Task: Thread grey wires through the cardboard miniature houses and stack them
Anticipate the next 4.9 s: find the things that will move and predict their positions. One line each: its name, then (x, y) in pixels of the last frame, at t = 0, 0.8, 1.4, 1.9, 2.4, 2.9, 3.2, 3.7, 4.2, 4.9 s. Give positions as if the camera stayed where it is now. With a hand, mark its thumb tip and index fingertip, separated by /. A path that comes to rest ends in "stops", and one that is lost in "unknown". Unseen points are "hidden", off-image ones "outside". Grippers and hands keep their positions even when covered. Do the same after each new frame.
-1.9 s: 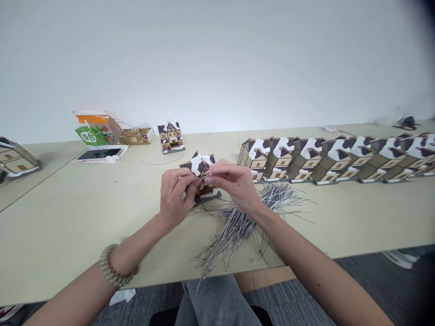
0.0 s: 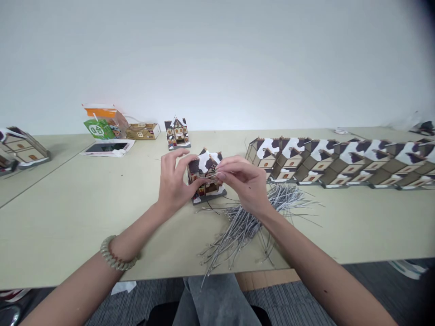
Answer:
cardboard miniature house with snowy roof: (207, 176) (205, 174) (203, 175) (212, 180) (214, 184) (207, 181) (206, 180) (209, 178) (207, 171) (129, 193)
thin grey wire: (211, 177) (202, 183) (201, 183) (213, 177) (211, 181) (205, 178) (205, 178) (206, 177) (206, 170) (166, 202)
left hand: (205, 175)/(198, 159) (196, 176)/(197, 179) (200, 180)/(198, 157) (211, 181)/(207, 159) (214, 182)/(208, 162) (208, 178)/(205, 164) (209, 178)/(205, 164) (209, 176)/(205, 164) (203, 170)/(194, 154) (134, 198)/(112, 176)
right hand: (218, 177)/(217, 177) (207, 195)/(200, 199) (206, 191)/(201, 192) (216, 177)/(215, 181) (213, 176)/(210, 172) (209, 179)/(205, 168) (210, 178)/(205, 168) (210, 177)/(203, 168) (227, 165)/(219, 151) (217, 174)/(209, 162)

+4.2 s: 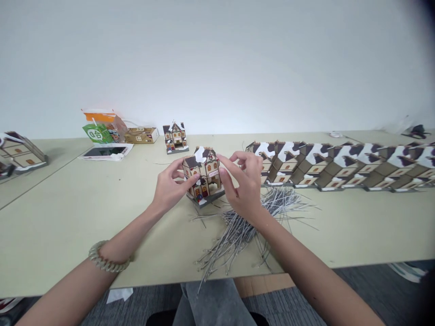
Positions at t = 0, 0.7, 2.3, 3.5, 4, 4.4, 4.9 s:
cardboard miniature house with snowy roof: (203, 177) (130, 197) outside stops
thin grey wire: (203, 174) (158, 210) hidden hidden hidden hidden hidden
thin grey wire: hidden hidden hidden (193, 144) (219, 136) (216, 148) (217, 153)
left hand: (201, 174)/(191, 158) (131, 203)/(110, 181) (104, 193)/(111, 183) (175, 80)/(167, 78) (226, 94)/(225, 94) (224, 103)/(223, 99) (224, 107)/(221, 101)
right hand: (224, 170)/(215, 156) (214, 178)/(205, 166) (212, 176)/(204, 166) (204, 180)/(201, 184) (217, 162)/(208, 169) (216, 164)/(207, 170) (211, 170)/(208, 176)

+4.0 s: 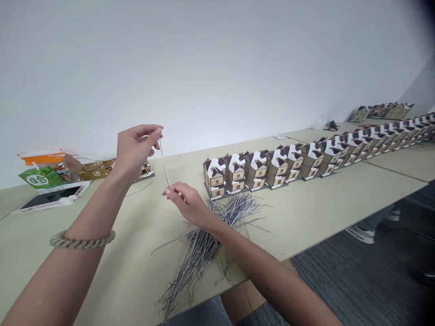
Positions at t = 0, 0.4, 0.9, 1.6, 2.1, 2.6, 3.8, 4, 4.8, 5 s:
cardboard miniature house with snowy roof: (215, 178) (215, 178) (215, 178) (220, 174) (180, 178) (168, 217) (167, 220) (167, 220) (165, 225) (164, 223)
thin grey wire: (164, 167) (165, 178) (164, 182) (220, 159) (214, 164) (191, 182) (184, 199) (182, 208) (184, 211) (184, 213)
left hand: (162, 131)/(163, 130) (163, 138)/(165, 133) (161, 142)/(161, 136) (217, 176)/(217, 165) (181, 175)/(170, 159) (149, 213)/(163, 191) (151, 216)/(164, 193) (152, 216)/(164, 194) (150, 223)/(168, 192) (148, 219)/(166, 193)
right hand: (167, 191)/(161, 198) (167, 192)/(160, 200) (158, 201)/(161, 206) (202, 160)/(204, 162) (204, 161)/(206, 162) (172, 185)/(179, 185) (162, 201)/(164, 202) (157, 208)/(159, 211) (152, 216)/(159, 217) (150, 217)/(155, 212)

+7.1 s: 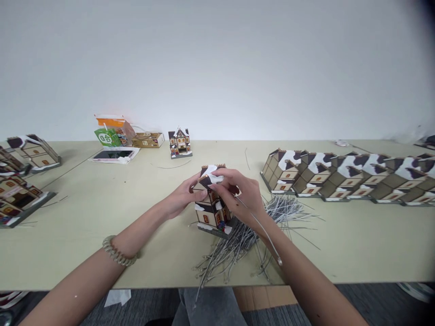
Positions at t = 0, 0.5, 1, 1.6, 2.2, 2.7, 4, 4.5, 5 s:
cardboard miniature house with snowy roof: (213, 200) (215, 192) (215, 192) (215, 192) (215, 194) (216, 193) (213, 194) (216, 193) (210, 188)
thin grey wire: (246, 207) (243, 181) (244, 177) (243, 177) (241, 186) (246, 176) (240, 179) (244, 177) (226, 166)
left hand: (210, 193)/(217, 173) (207, 180)/(212, 172) (208, 180)/(211, 170) (207, 181)/(212, 170) (210, 184)/(213, 171) (209, 182)/(212, 172) (210, 183)/(212, 171) (210, 182)/(212, 170) (205, 176)/(207, 169)
right hand: (213, 185)/(211, 177) (219, 174)/(221, 172) (223, 173)/(222, 179) (217, 177)/(216, 171) (216, 180)/(213, 184) (221, 173)/(221, 174) (217, 177)/(214, 181) (219, 175)/(217, 177) (211, 181)/(212, 161)

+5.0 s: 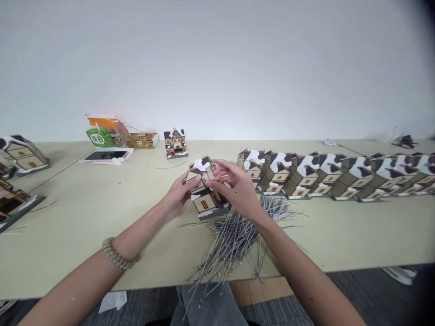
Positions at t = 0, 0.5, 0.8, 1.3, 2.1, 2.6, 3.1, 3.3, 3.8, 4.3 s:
cardboard miniature house with snowy roof: (207, 188) (199, 181) (196, 178) (196, 177) (188, 171) (192, 177) (196, 184) (198, 186) (202, 186) (203, 188)
thin grey wire: (222, 167) (209, 157) (207, 154) (206, 156) (196, 146) (203, 158) (210, 169) (214, 174) (217, 167) (219, 167)
bunch of thin grey wires: (238, 232) (234, 234) (235, 236) (236, 239) (225, 227) (219, 231) stops
left hand: (202, 177)/(204, 170) (192, 169)/(192, 164) (189, 167)/(186, 160) (189, 168)/(189, 161) (178, 160)/(179, 156) (186, 167)/(184, 159) (190, 175)/(191, 161) (193, 177)/(193, 162) (196, 177)/(196, 163) (198, 179)/(197, 164)
right hand: (208, 182)/(209, 163) (291, 244)/(241, 211) (285, 241)/(256, 206) (261, 241)/(221, 222) (227, 231)/(220, 221) (222, 198)/(217, 187) (197, 171)/(194, 169) (199, 173)/(197, 174) (205, 173)/(206, 166) (213, 170)/(210, 172)

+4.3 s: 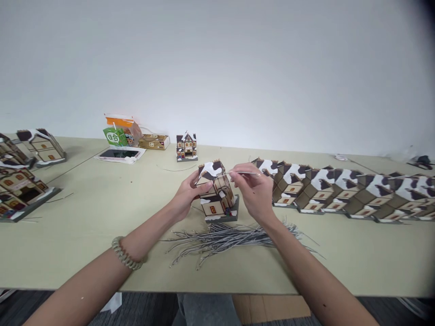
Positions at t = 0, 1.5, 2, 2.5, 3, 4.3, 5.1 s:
thin grey wire: (238, 172) (238, 175) (233, 175) (228, 179) (231, 175) (230, 178) (226, 179)
right hand: (231, 174)/(228, 176) (229, 176)/(230, 176) (226, 177)/(226, 178) (223, 180)/(222, 181) (227, 178)/(226, 182) (230, 177)/(231, 179) (226, 182)/(227, 178)

